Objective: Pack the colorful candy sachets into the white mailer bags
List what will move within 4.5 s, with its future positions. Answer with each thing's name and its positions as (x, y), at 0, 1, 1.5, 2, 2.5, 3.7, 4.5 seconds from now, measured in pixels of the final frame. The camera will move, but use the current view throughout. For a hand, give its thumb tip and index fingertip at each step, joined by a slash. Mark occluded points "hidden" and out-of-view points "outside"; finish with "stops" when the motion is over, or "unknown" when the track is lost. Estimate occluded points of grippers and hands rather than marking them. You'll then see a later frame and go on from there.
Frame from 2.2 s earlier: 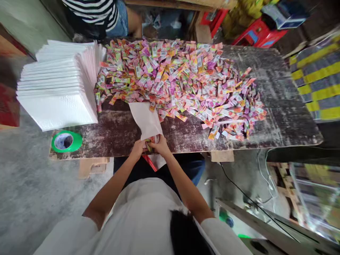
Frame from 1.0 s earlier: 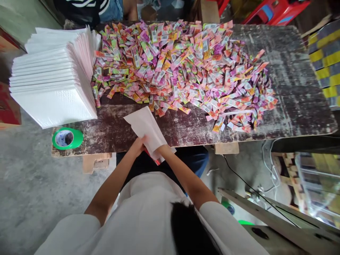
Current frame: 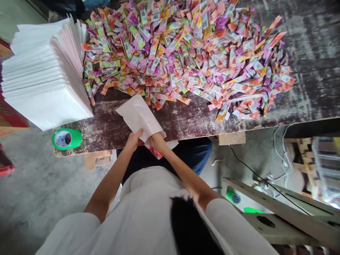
white mailer bag: (140, 118) (141, 122) (140, 122) (144, 121) (144, 120) (146, 125) hidden
left hand: (144, 127)/(145, 130) (148, 142)/(152, 131) (137, 158)/(143, 142) (128, 137)/(127, 138) (143, 140)/(143, 139) (136, 135)/(138, 138) (129, 132)/(130, 132)

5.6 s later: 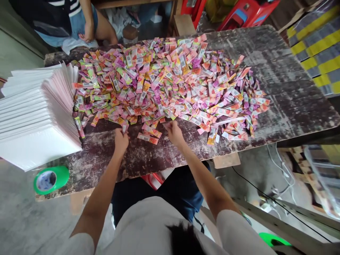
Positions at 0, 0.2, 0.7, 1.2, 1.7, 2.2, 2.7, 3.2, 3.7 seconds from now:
bunch of colorful candy sachets: hidden hidden hidden hidden hidden (173, 135) (174, 138) (173, 140) (166, 142)
left hand: (127, 132)/(126, 130) (133, 117)/(128, 111) (141, 142)/(139, 137) (143, 135)/(146, 133) (140, 143)/(143, 136) (114, 125)/(112, 118) (114, 134)/(118, 125) (120, 139)/(124, 136) (112, 137)/(114, 132)
right hand: (165, 129)/(165, 126) (151, 121)/(151, 114) (166, 134)/(167, 134) (168, 135)/(171, 134) (170, 137)/(167, 134) (174, 139)/(174, 134) (174, 142)/(177, 141) (175, 144)/(178, 143) (168, 145)/(167, 141)

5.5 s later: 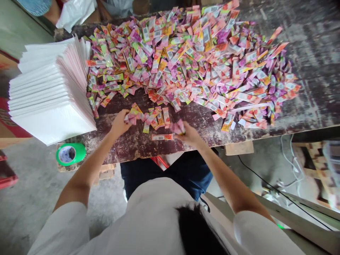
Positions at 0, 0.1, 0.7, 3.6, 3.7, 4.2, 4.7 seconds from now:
bunch of colorful candy sachets: (178, 128) (166, 134) (192, 110) (202, 79) (202, 85) (209, 107) (197, 113)
left hand: (131, 122)/(131, 113) (135, 116)/(139, 107) (138, 128)/(133, 127) (171, 71)/(168, 66) (170, 74)/(167, 68) (175, 71)/(174, 66) (160, 90)/(154, 87)
right hand: (175, 135)/(176, 127) (169, 140)/(166, 133) (181, 117)/(186, 112) (195, 84)/(202, 77) (195, 92)/(199, 89) (203, 114)/(207, 109) (199, 119)/(201, 114)

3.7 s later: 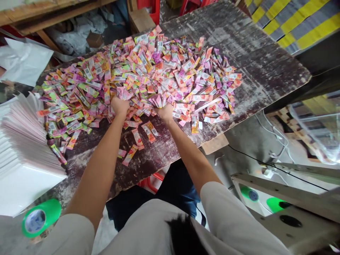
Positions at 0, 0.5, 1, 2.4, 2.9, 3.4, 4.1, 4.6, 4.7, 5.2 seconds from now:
bunch of colorful candy sachets: (159, 102) (172, 119) (164, 127) hidden (154, 160) (139, 177) (127, 169) (123, 178) (123, 178) (123, 174)
white mailer bag: hidden (20, 189) (20, 189) (20, 189) (11, 200) (96, 179) (95, 187) (90, 181) (90, 180) (92, 184)
left hand: (127, 101)/(122, 97) (129, 98)/(128, 94) (120, 120)/(114, 118) (117, 174)/(113, 161) (37, 188)/(28, 185) (116, 179)/(117, 171) (117, 184)/(119, 180) (114, 170)/(115, 161) (112, 170)/(115, 163) (113, 172)/(115, 172)
right hand: (155, 110)/(158, 105) (170, 127)/(172, 121) (169, 133)/(169, 126) unknown

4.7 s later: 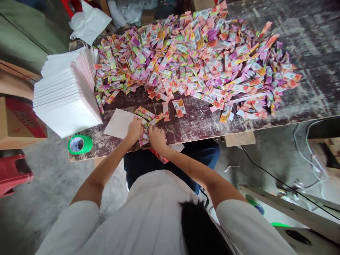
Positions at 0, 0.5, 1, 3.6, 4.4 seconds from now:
left hand: (139, 125)/(141, 122) (140, 127)/(140, 128) (142, 134)/(144, 132) (140, 135)/(146, 136) (141, 147)/(145, 149)
right hand: (153, 131)/(152, 127) (152, 127)/(150, 125) (152, 124)/(151, 123) (140, 151)/(140, 133) (141, 146)/(140, 131)

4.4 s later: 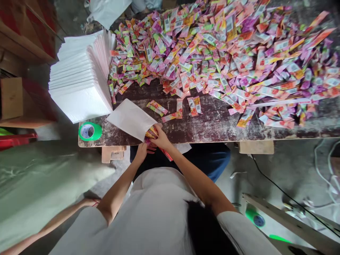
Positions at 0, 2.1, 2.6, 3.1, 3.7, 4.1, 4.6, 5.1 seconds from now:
white mailer bag: (132, 120) (147, 123) (159, 131) (164, 125) (165, 122) (162, 124) (162, 124) (163, 115)
left hand: (150, 141)/(153, 143) (159, 146)/(158, 153) (153, 135)/(153, 138) (158, 126)/(155, 129) (159, 124)/(156, 128) (157, 129)/(157, 117) (157, 154)/(164, 140) (153, 126)/(148, 127)

